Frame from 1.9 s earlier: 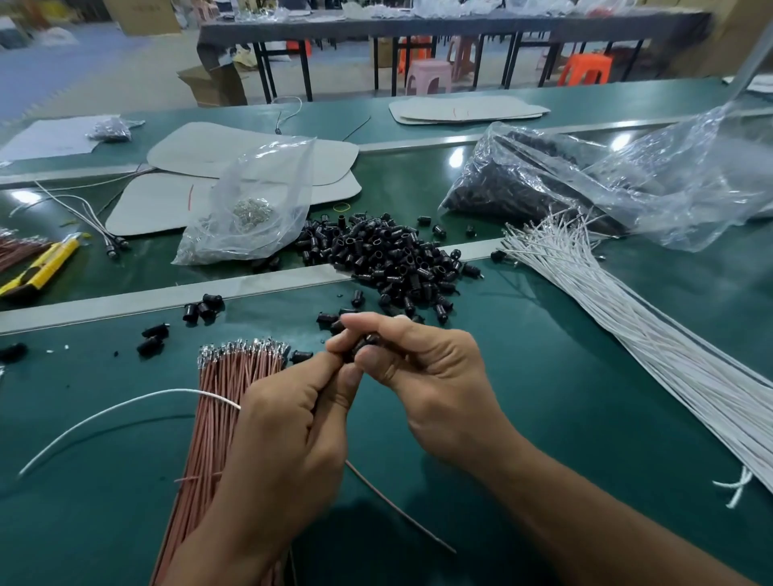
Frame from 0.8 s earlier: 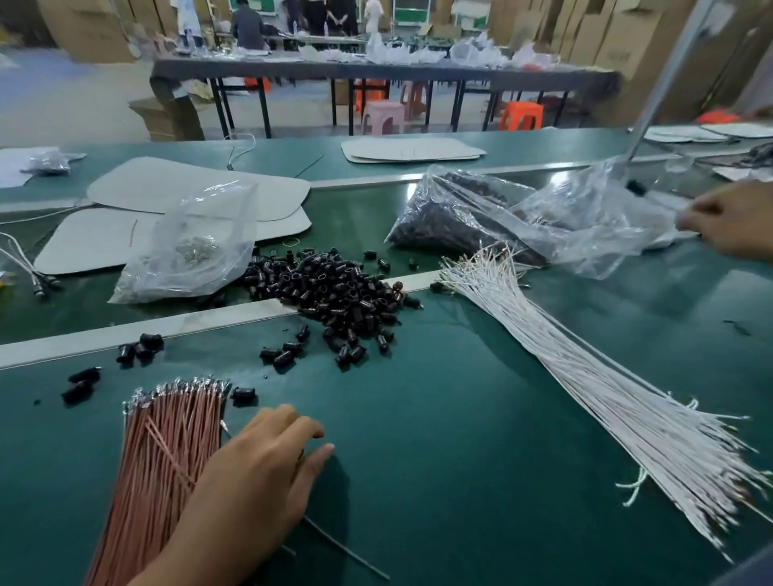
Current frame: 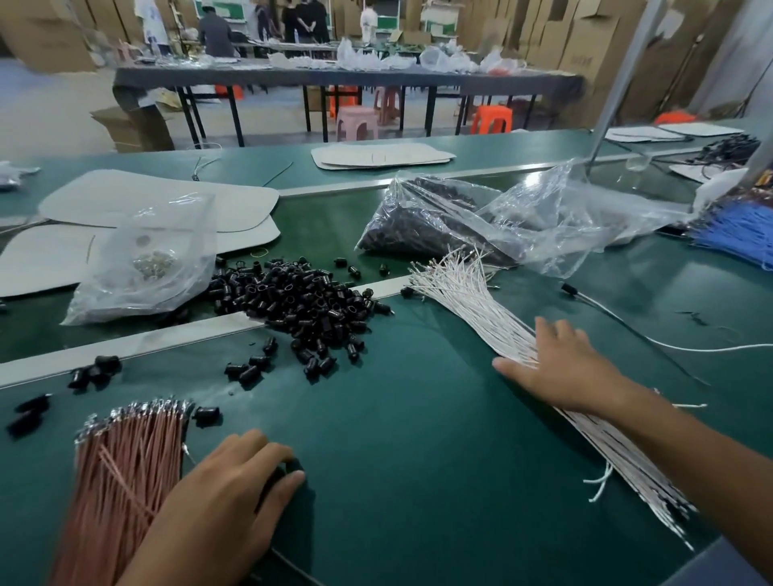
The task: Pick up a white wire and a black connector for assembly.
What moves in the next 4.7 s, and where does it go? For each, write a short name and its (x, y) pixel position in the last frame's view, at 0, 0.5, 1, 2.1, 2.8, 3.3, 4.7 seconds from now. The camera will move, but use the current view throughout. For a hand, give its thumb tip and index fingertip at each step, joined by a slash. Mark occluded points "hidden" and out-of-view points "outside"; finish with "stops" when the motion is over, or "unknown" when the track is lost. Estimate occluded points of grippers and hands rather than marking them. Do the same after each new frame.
single white wire: hidden (490, 288) hidden hidden (412, 378) (397, 402) (382, 405)
small black connector: hidden hidden hidden (349, 465) (223, 399) (256, 414) (274, 417)
left hand: (300, 502)/(291, 482) (311, 444)/(310, 412) (309, 369)/(322, 352) (372, 472)/(378, 474) (221, 419)/(233, 388) (261, 430)/(264, 395) (276, 438)/(279, 405)
right hand: (496, 358)/(537, 325) (488, 368)/(521, 338) (471, 313)/(485, 321) (520, 207)/(514, 198) (340, 381)/(320, 373) (314, 400)/(306, 399) (312, 411)/(308, 418)

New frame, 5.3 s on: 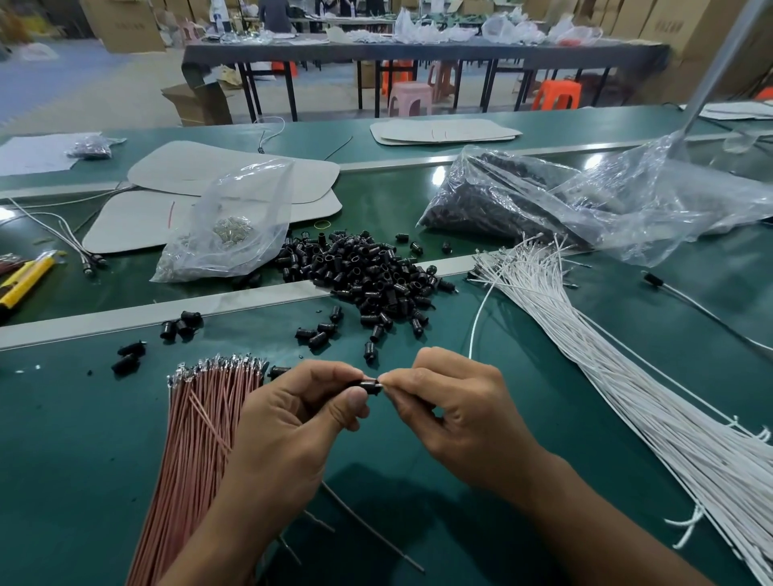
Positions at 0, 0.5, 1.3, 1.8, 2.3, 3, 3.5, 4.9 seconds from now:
single white wire: (465, 375) (461, 371) (469, 356) (465, 367) (472, 361) (477, 363) (480, 367) (493, 376)
small black connector: (367, 387) (365, 382) (335, 372) (351, 398) (358, 409) (353, 379) (354, 379) (376, 384)
left hand: (363, 399)/(366, 376) (360, 390)/(362, 372) (322, 377)/(341, 366) (366, 392)/(366, 406) (369, 400)/(364, 415) (357, 396)/(359, 372) (362, 398)/(366, 369) (368, 397)/(374, 371)

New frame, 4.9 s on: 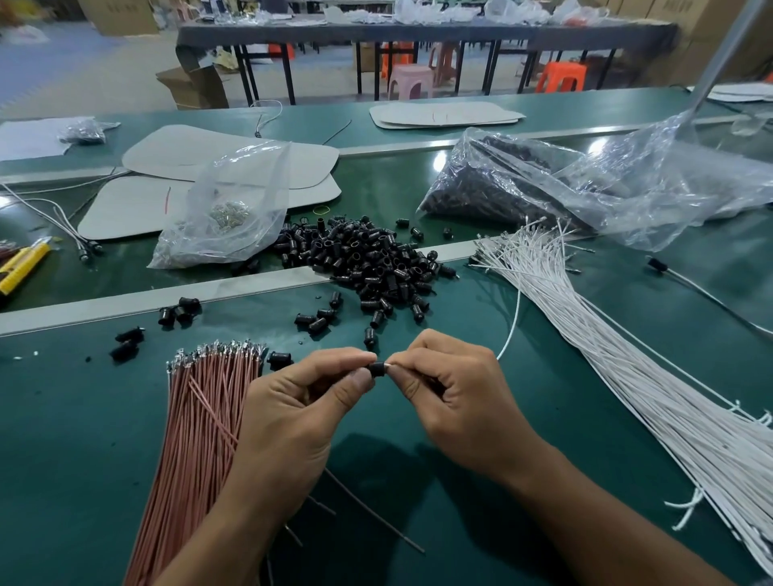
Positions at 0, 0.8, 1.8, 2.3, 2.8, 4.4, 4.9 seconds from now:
single white wire: (493, 360) (492, 357) (478, 361) (469, 354) (468, 358) (473, 357) (428, 368)
left hand: (367, 381)/(372, 356) (364, 378)/(370, 358) (366, 384)/(359, 355) (376, 389)/(376, 357) (368, 386)/(372, 363) (360, 379)/(369, 371) (248, 341)/(256, 343)
right hand: (392, 361)/(385, 365) (387, 366)/(383, 361) (387, 361)/(387, 371) (393, 363)/(393, 370) (387, 368)/(392, 380) (384, 377)/(377, 370) (393, 367)/(389, 361)

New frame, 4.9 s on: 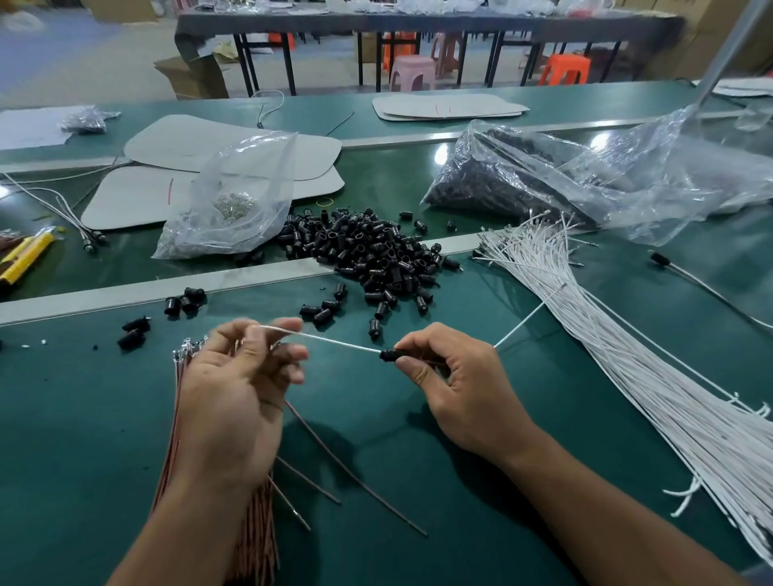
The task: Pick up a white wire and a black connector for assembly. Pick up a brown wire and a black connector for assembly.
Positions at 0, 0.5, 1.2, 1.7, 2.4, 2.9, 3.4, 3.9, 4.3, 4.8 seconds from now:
single white wire: (435, 359) (330, 382) (231, 417) (176, 431) (85, 478) (106, 482) (134, 478) (153, 470) (167, 444) (178, 440)
small black connector: (394, 355) (371, 374) (336, 368) (350, 371) (226, 329) (281, 340) (298, 351) (319, 357) (331, 366) (341, 375)
single brown wire: (356, 478) (356, 478) (356, 478) (356, 478) (324, 438) (420, 307) (417, 316) (446, 326) (437, 359) (433, 369)
left hand: (257, 330)/(265, 333) (309, 331)/(308, 296) (349, 371)/(358, 341) (371, 369)/(377, 365) (240, 318)/(253, 314) (296, 346)/(304, 336) (319, 361)/(322, 346) (325, 363)/(336, 331) (341, 379)/(343, 362) (349, 392)/(352, 371)
right hand: (400, 358)/(396, 352) (381, 362)/(381, 360) (419, 340)/(410, 332) (386, 363)/(388, 360) (340, 423)/(359, 433) (432, 292)/(423, 282) (413, 302)/(411, 289) (402, 317)/(400, 321) (371, 358)/(371, 360) (372, 367)/(372, 369)

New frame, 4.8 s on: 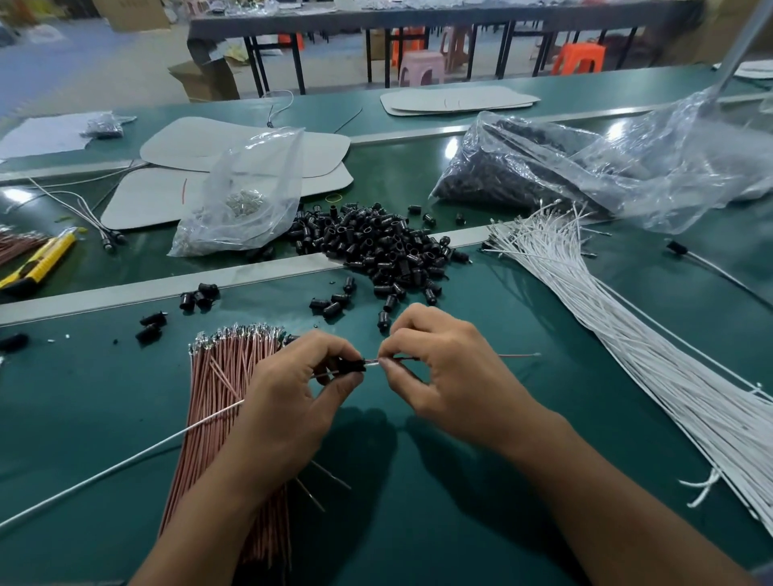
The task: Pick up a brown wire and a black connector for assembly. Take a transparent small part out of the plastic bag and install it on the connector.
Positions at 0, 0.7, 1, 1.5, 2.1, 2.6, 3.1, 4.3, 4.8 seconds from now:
single white wire: (193, 426) (191, 439) (168, 474) (160, 475) (200, 459) (164, 465) (154, 471) (165, 460) (177, 458)
small black connector: (350, 365) (369, 362) (402, 339) (375, 362) (364, 362) (350, 367) (353, 360) (335, 347) (338, 351)
single brown wire: (441, 358) (423, 361) (387, 344) (330, 380) (302, 394) (244, 421) (239, 422) (231, 422) (245, 423)
small transparent bulb: hidden hidden hidden hidden hidden hidden hidden (283, 224) (356, 336)
left hand: (359, 382)/(361, 361) (352, 371)/(354, 334) (312, 359)/(329, 335) (370, 375)/(373, 341) (372, 374)/(377, 359) (370, 362)/(370, 368) (364, 358)/(369, 362) (341, 342)/(351, 359) (348, 348)/(358, 363)
right hand: (381, 358)/(381, 360) (368, 365)/(364, 350) (405, 338)/(399, 335) (382, 358)/(369, 342) (384, 355)/(377, 350) (370, 364)/(364, 339) (233, 172)/(226, 181) (289, 230)/(283, 233) (361, 337)/(351, 329)

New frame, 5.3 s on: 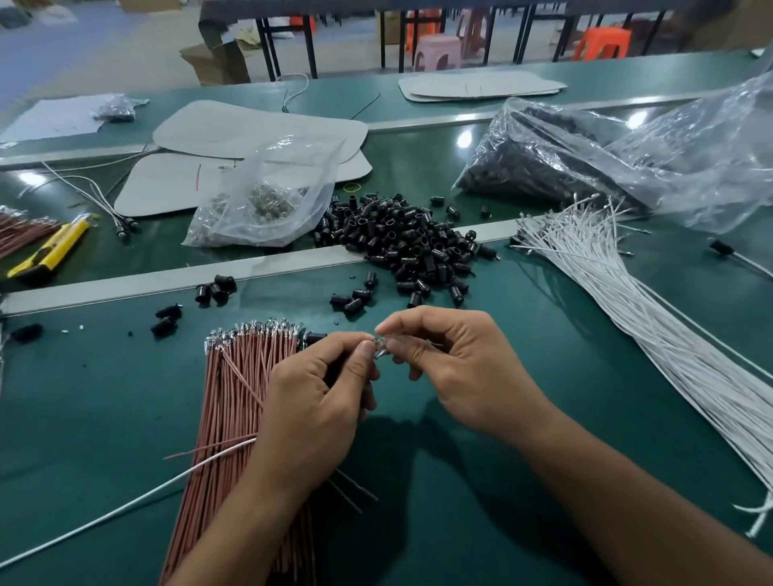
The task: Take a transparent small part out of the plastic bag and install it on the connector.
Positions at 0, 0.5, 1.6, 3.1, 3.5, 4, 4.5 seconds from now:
single white wire: (193, 468) (188, 472) (187, 487) (194, 501) (202, 499) (221, 502) (211, 521)
single brown wire: (260, 434) (256, 435) (255, 448) (257, 454) (258, 453) (255, 454) (251, 456)
small transparent bulb: (380, 344) (380, 348) (367, 318) (366, 315) (366, 314) (372, 319) (376, 328)
left hand: (371, 346)/(387, 358) (370, 350)/(388, 360) (363, 336)/(378, 337) (361, 331)/(376, 328) (359, 332)/(370, 324) (362, 337)/(374, 335) (368, 340)/(376, 335)
right hand: (385, 344)/(375, 339) (388, 345)/(377, 334) (373, 342)/(370, 338) (381, 328)/(375, 336) (373, 337)/(371, 339) (373, 338)/(364, 330) (376, 345)/(364, 338)

